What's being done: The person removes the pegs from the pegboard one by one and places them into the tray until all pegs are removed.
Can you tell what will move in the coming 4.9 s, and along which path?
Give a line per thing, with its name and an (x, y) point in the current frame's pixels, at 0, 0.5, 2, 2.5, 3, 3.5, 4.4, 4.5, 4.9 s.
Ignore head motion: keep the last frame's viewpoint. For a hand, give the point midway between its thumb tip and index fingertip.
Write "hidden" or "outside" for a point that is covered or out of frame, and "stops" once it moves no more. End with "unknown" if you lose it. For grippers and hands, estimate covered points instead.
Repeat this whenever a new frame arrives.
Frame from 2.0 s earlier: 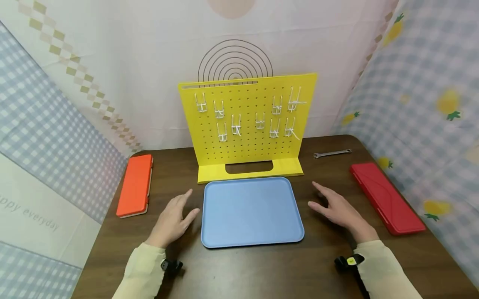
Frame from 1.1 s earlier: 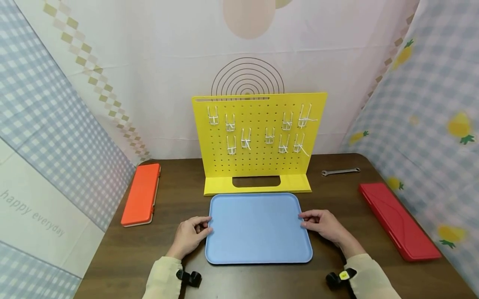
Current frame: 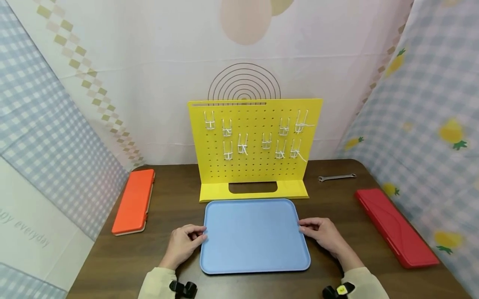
white wire peg hook: (300, 124) (300, 124) (301, 124) (300, 124) (302, 122) (304, 133) (278, 195) (267, 200) (235, 210)
right hand: (300, 225) (306, 213) (304, 123) (303, 123) (305, 122) (310, 133) (281, 191) (269, 197) (237, 205)

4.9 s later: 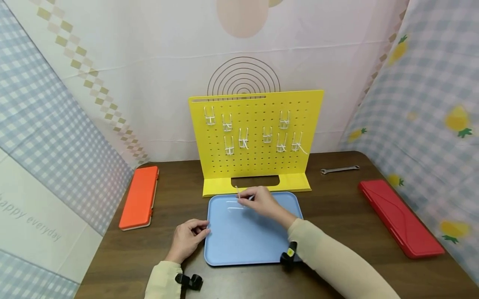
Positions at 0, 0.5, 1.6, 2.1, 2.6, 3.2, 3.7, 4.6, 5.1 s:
white wire peg hook: (237, 203) (229, 204) stops
right hand: (239, 199) (229, 198) (227, 200) (242, 193) (287, 168) (303, 153) (299, 148) stops

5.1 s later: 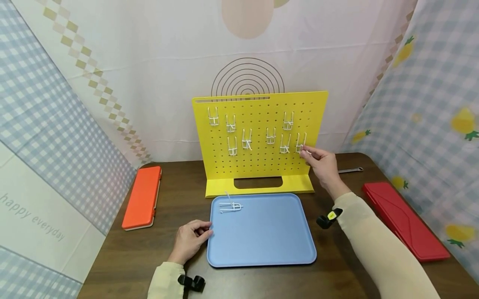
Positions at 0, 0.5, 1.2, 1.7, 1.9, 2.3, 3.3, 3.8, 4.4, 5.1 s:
white wire peg hook: (301, 145) (306, 147) (299, 196) (257, 221) (244, 222) (234, 222) stops
right hand: (304, 149) (310, 151) (299, 186) (256, 208) (241, 212) (230, 213) (230, 215) (231, 215) (232, 215) (272, 185)

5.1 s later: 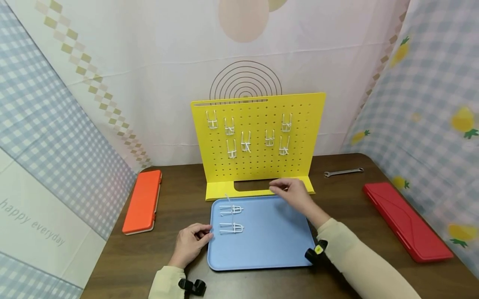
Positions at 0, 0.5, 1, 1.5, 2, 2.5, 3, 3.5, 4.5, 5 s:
white wire peg hook: (284, 148) (284, 148) (283, 147) (284, 147) (284, 151) (293, 200) (274, 230) (240, 241) (231, 248) (231, 249)
right hand: (271, 187) (291, 157) (286, 151) (286, 151) (287, 155) (297, 192) (274, 217) (242, 232) (231, 244) (232, 245)

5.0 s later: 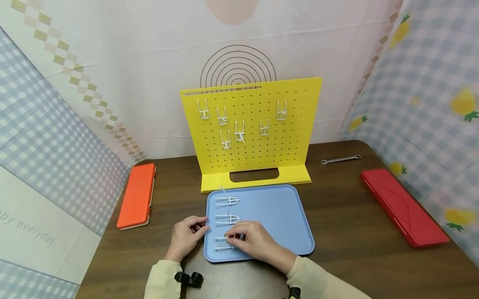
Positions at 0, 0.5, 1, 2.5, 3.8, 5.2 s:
white wire peg hook: (281, 113) (281, 113) (281, 113) (281, 114) (286, 114) (258, 189)
right hand: (228, 238) (230, 234) (249, 210) (282, 114) (287, 113) (260, 181)

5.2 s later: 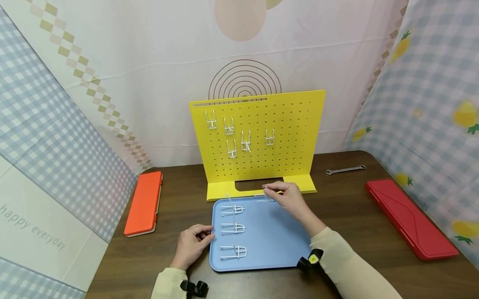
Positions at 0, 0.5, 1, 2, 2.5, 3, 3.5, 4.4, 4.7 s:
white wire peg hook: (264, 197) (260, 205) stops
right hand: (266, 189) (257, 196) (257, 199) (257, 200) (257, 200) (258, 200) (257, 201) (279, 147) (274, 139)

